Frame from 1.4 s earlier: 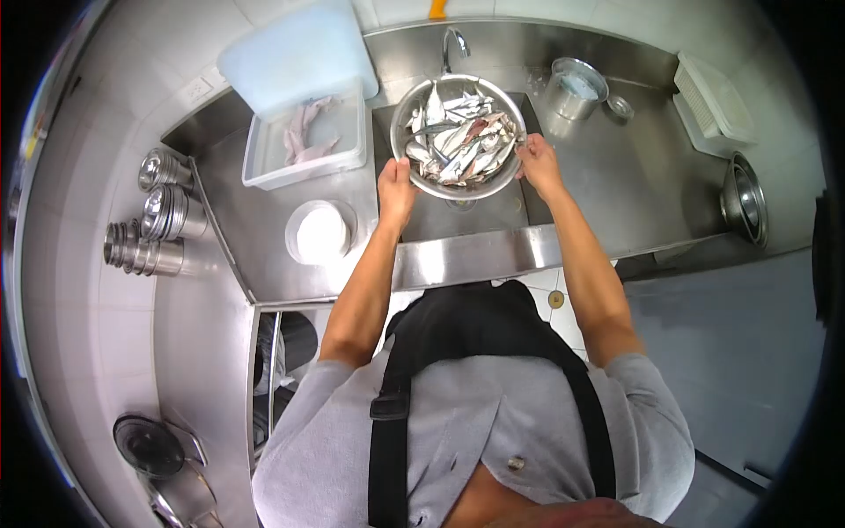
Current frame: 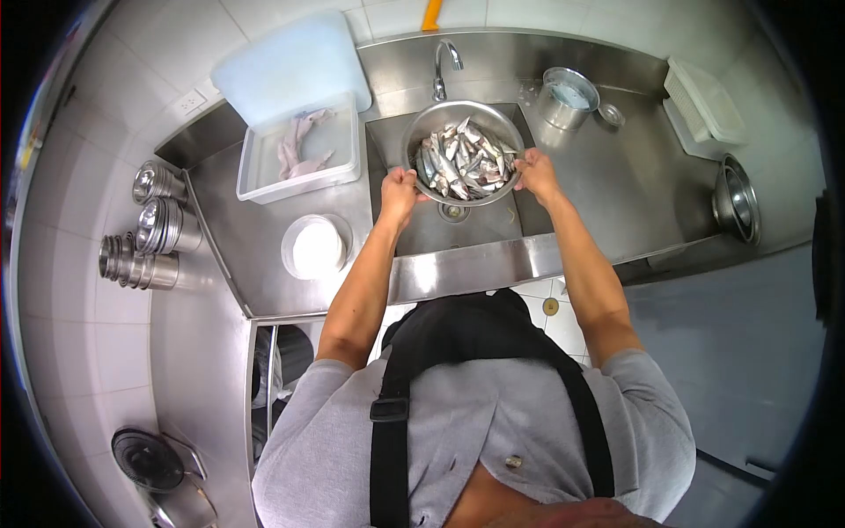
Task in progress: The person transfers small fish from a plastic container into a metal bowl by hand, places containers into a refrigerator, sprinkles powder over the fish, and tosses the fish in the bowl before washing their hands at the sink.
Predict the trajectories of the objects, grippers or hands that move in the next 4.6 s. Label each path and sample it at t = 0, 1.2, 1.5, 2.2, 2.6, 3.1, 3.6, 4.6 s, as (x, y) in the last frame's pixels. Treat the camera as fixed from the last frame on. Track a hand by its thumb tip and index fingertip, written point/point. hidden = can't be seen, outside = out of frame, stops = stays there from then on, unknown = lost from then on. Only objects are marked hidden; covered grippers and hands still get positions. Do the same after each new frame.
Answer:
metal bowl of small fish: (465, 153) (456, 155) (446, 143) (457, 163) (458, 156) (471, 162) (475, 159) (503, 140)
left hand: (412, 172)/(417, 180) (419, 189)/(415, 194) (408, 186)/(410, 187) (415, 186)/(414, 196) (414, 182)/(415, 191) (425, 187)/(428, 191) (432, 182)/(431, 196) (453, 164)/(457, 172)
right hand: (516, 162)/(519, 161) (488, 144)/(486, 121) (504, 157)/(505, 155) (508, 173)/(512, 170) (508, 170)/(511, 166) (522, 179)/(526, 176) (521, 189)/(526, 186) (553, 174)/(559, 169)

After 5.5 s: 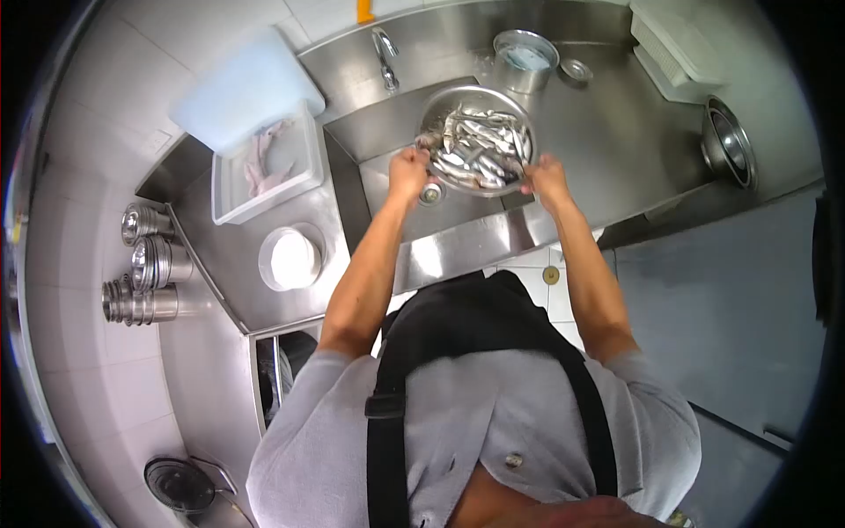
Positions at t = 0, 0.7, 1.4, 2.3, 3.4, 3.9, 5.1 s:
metal bowl of small fish: (475, 140) (536, 130) stops
round plastic tub of white powder: (289, 259) (289, 259) (271, 275) (278, 263) (266, 386) outside hidden
clear round plastic lid: (309, 247) (309, 247) (309, 247) (283, 264) (266, 386) outside hidden
left hand: (427, 154)/(428, 167) (361, 240)/(371, 242) (259, 302)/(262, 309) (252, 275)/(250, 266) (236, 408)/(240, 393) outside (391, 511)/(395, 507)
right hand: (525, 169)/(529, 165) (587, 145)/(595, 141) (313, 232)/(323, 205) (286, 251)/(290, 235) (229, 371)/(246, 375) outside unknown

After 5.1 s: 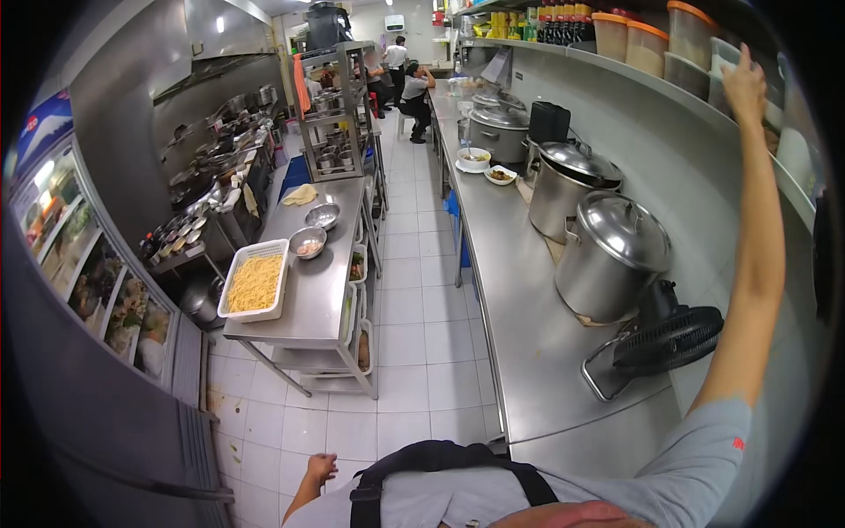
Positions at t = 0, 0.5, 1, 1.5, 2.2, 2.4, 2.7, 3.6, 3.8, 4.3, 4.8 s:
left hand: (337, 454)/(336, 458) (337, 466)/(333, 471) (425, 504)/(401, 504) unknown
right hand: (726, 64)/(742, 47) (525, 514)/(537, 504) unknown

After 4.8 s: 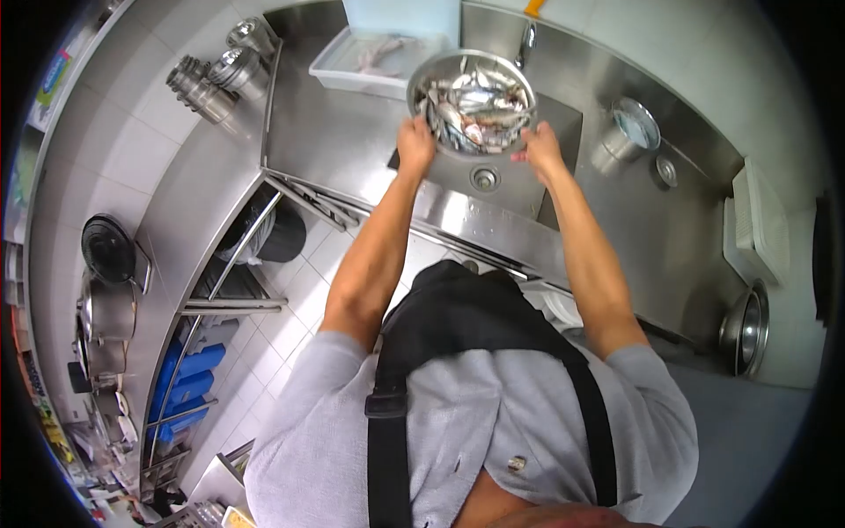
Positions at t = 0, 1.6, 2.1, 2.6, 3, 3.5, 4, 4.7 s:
metal bowl of small fish: (471, 104) (592, 178) hidden hidden hidden hidden hidden hidden
left hand: (421, 117)/(424, 127) (346, 180)/(348, 176) (192, 306)/(202, 306) (217, 421)/(224, 424) (186, 447)/(189, 446) (166, 484)/(169, 484) (168, 497)/(172, 498) (170, 500)/(173, 500)
right hand: (523, 126)/(530, 131) (624, 178)/(621, 188) (272, 274)/(271, 270) (190, 340)/(191, 341) (159, 410)/(161, 411) (163, 449)/(166, 449) (186, 489)/(188, 489) (218, 510)/(221, 512)

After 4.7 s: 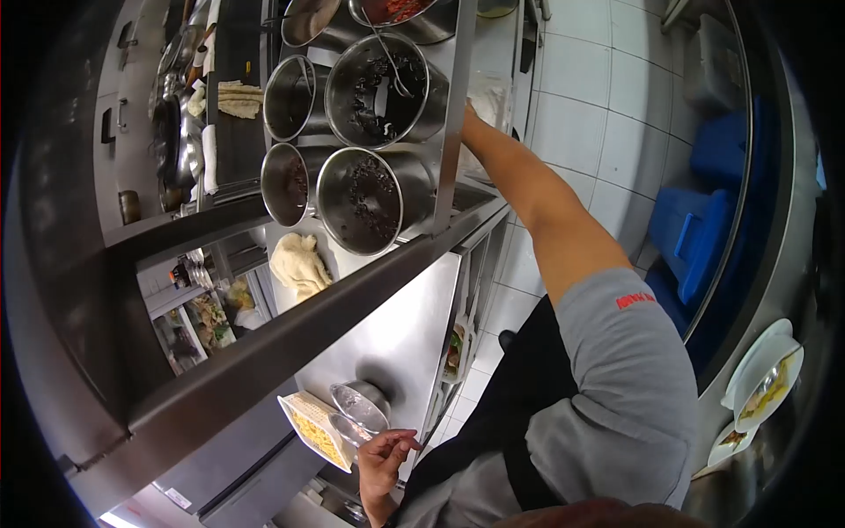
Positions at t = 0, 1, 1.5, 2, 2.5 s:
handful of white powder: hidden hidden (473, 117) (569, 285) (227, 411)
left hand: (408, 442)/(411, 431) (414, 448)/(418, 439) (416, 467)/(420, 458) (399, 509)/(409, 506) (383, 527)/(390, 525)
right hand: (450, 129)/(445, 119) (439, 118)/(435, 120) (471, 92)/(453, 93) (586, 260)/(573, 277) (213, 412)/(213, 417)

